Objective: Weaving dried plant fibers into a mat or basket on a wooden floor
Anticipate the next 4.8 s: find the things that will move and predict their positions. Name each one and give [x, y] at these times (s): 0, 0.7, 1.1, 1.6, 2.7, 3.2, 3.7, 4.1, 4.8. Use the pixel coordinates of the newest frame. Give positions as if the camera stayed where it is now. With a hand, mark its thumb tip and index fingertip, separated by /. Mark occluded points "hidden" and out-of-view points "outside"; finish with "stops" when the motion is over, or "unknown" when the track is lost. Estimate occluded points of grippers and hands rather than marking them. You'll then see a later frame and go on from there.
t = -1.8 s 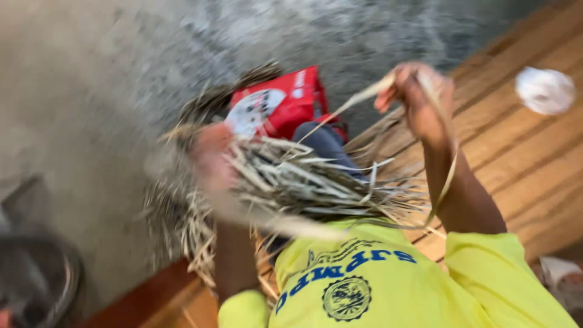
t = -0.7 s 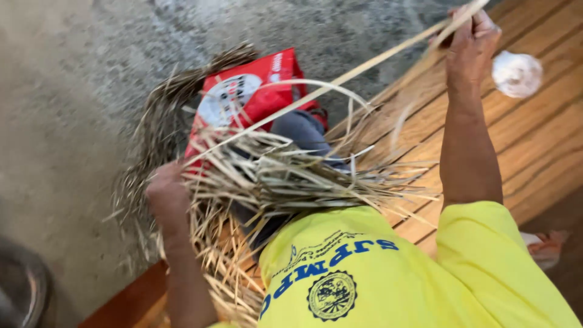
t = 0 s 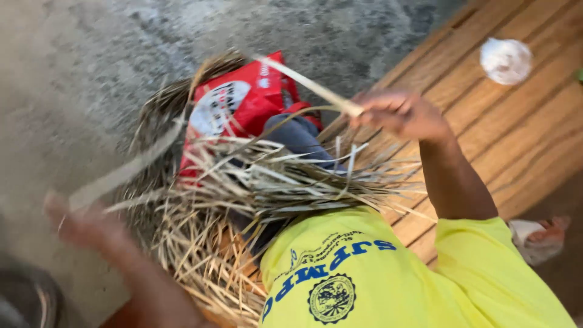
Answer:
partly woven bundle of dried leaf strips: [264, 179] [264, 179] [264, 179] [264, 179] [247, 184] [260, 170] [250, 182] [233, 191] [235, 196]
long pale dried leaf strip: [351, 109] [288, 170] [284, 176] [255, 187] [254, 174] [277, 105] [263, 137] [259, 130] hidden
left hand: [85, 202]/[66, 189] [288, 173]/[286, 171] [270, 197]/[273, 195] [191, 232]/[189, 231] [247, 179]/[247, 179] [254, 185]/[255, 192] [255, 185]/[255, 190] [253, 186]/[256, 185] [257, 185]/[255, 182]
right hand: [369, 122]/[356, 112] [292, 169]/[294, 177] [305, 141]/[311, 148] [245, 190]/[222, 165] [257, 167]/[266, 162] [306, 40]/[307, 47] [286, 155]/[261, 158] [252, 183]/[239, 180] [255, 183]/[248, 185]

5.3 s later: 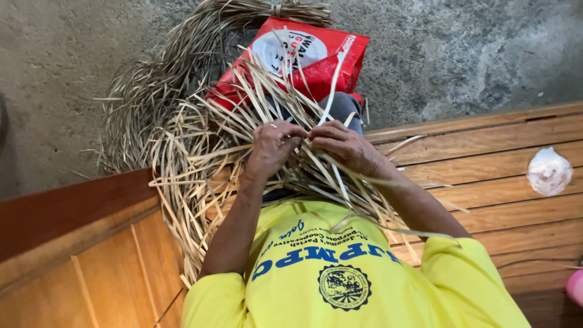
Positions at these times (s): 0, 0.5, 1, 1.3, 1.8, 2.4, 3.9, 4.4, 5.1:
thin tan dried leaf strip: hidden hidden hidden hidden hidden hidden [223, 78] [259, 133] [298, 136]
left hand: [300, 140]/[304, 133] [305, 143]/[308, 135] [308, 142]/[311, 139] [305, 136]/[306, 133] [305, 137]/[307, 133] [305, 128]/[309, 127] [267, 105]/[271, 106] [229, 104]/[239, 116] [273, 150]/[272, 155]
right hand: [319, 151]/[311, 144] [322, 153]/[309, 147] [313, 136]/[307, 129] [315, 132]/[312, 128] [311, 132]/[314, 129] [322, 141]/[313, 132] [319, 172]/[326, 181] [335, 169]/[334, 128] [326, 142]/[321, 133]

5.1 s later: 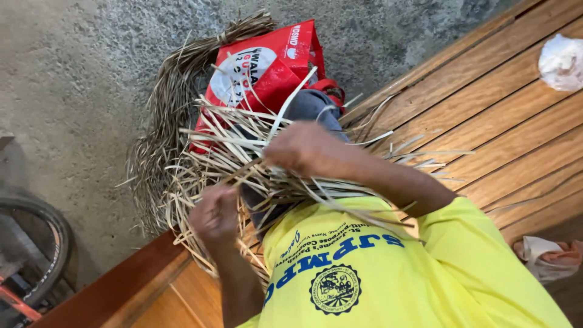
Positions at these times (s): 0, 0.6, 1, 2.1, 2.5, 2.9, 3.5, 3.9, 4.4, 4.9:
thin tan dried leaf strip: [248, 170] [260, 147] [243, 171] [267, 154] [261, 151] hidden hidden hidden hidden hidden
left hand: [235, 190]/[238, 193] [183, 235]/[181, 237] [196, 205]/[190, 204] [267, 157]/[267, 155] [266, 160]/[269, 155] [261, 155]/[268, 152] [267, 159]/[266, 158] [263, 149]/[271, 157] [252, 150]/[257, 157] [246, 151]/[252, 157]
right hand: [268, 168]/[263, 161] [260, 138]/[258, 135] [261, 152]/[268, 150] [264, 153]/[262, 148] [273, 159]/[272, 159] [277, 158]/[267, 156] [239, 133]/[242, 122] [273, 151]/[279, 145] [260, 157]/[270, 153] [277, 179]/[282, 176]

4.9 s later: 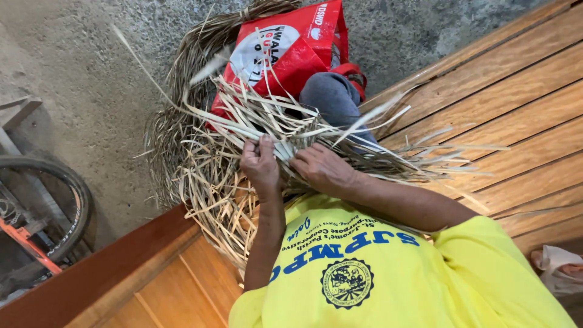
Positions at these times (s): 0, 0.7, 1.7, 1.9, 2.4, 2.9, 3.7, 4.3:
partly woven bundle of dried leaf strips: [293, 146] [294, 146] [294, 137] [289, 142] [286, 138] [287, 139] [300, 135] [295, 137]
left hand: [264, 136]/[269, 142] [272, 138]/[278, 152] [290, 133]/[287, 128] [285, 131]/[283, 131] [246, 127]/[253, 124] [277, 178]/[269, 172] [287, 174]/[286, 169] [283, 182]/[281, 174]
right hand: [293, 166]/[298, 164] [311, 178]/[301, 130] [301, 135]/[302, 131] [293, 141]/[295, 122] [324, 174]/[320, 123] [329, 179]/[326, 122] [486, 123]/[499, 81] [300, 185]/[309, 177]

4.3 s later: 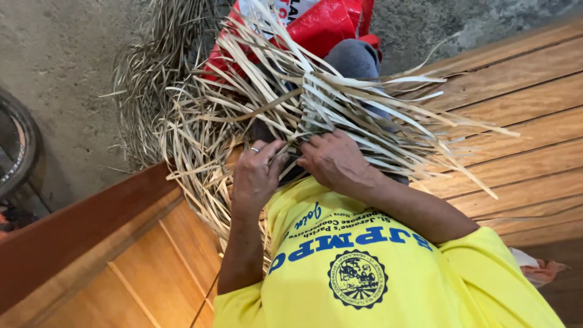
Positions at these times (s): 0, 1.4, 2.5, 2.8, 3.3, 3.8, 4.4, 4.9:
partly woven bundle of dried leaf strips: [305, 108] [308, 99] [303, 99] [297, 108] [290, 115] [283, 119] [289, 118] [300, 118]
left hand: [284, 156]/[283, 146] [286, 151]/[284, 150] [275, 134]/[282, 138] [280, 131]/[284, 133] [288, 123]/[280, 118] [280, 146]/[279, 139] [279, 168]/[270, 155] [283, 159]/[286, 156]
right hand: [300, 162]/[311, 153] [303, 145]/[305, 145] [352, 169]/[353, 167] [323, 150]/[314, 143] [281, 114]/[275, 111] [282, 140]/[277, 136] [283, 148]/[286, 144] [292, 167]/[300, 156]

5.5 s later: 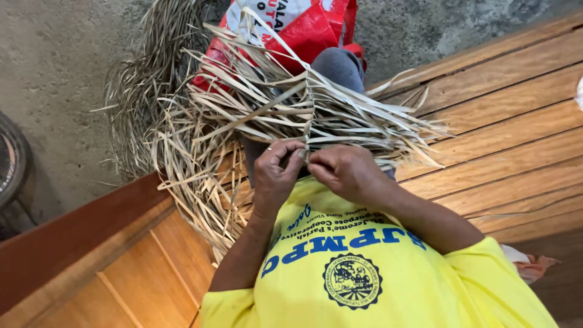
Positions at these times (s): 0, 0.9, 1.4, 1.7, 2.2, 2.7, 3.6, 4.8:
partly woven bundle of dried leaf strips: [309, 109] [300, 112] [299, 112] [297, 114] stops
left hand: [304, 152]/[306, 146] [284, 153]/[286, 152] [281, 154]/[280, 153] [276, 152]/[275, 155] [281, 157]/[281, 157] [282, 151]/[282, 152] [280, 156]/[278, 152] [276, 152]/[280, 151]
right hand: [310, 164]/[308, 164] [372, 68]/[349, 54] [296, 160]/[295, 156] [289, 170]/[284, 161] [288, 151]/[280, 142] [290, 158]/[290, 155] [291, 154]/[284, 145] [288, 150]/[282, 149]

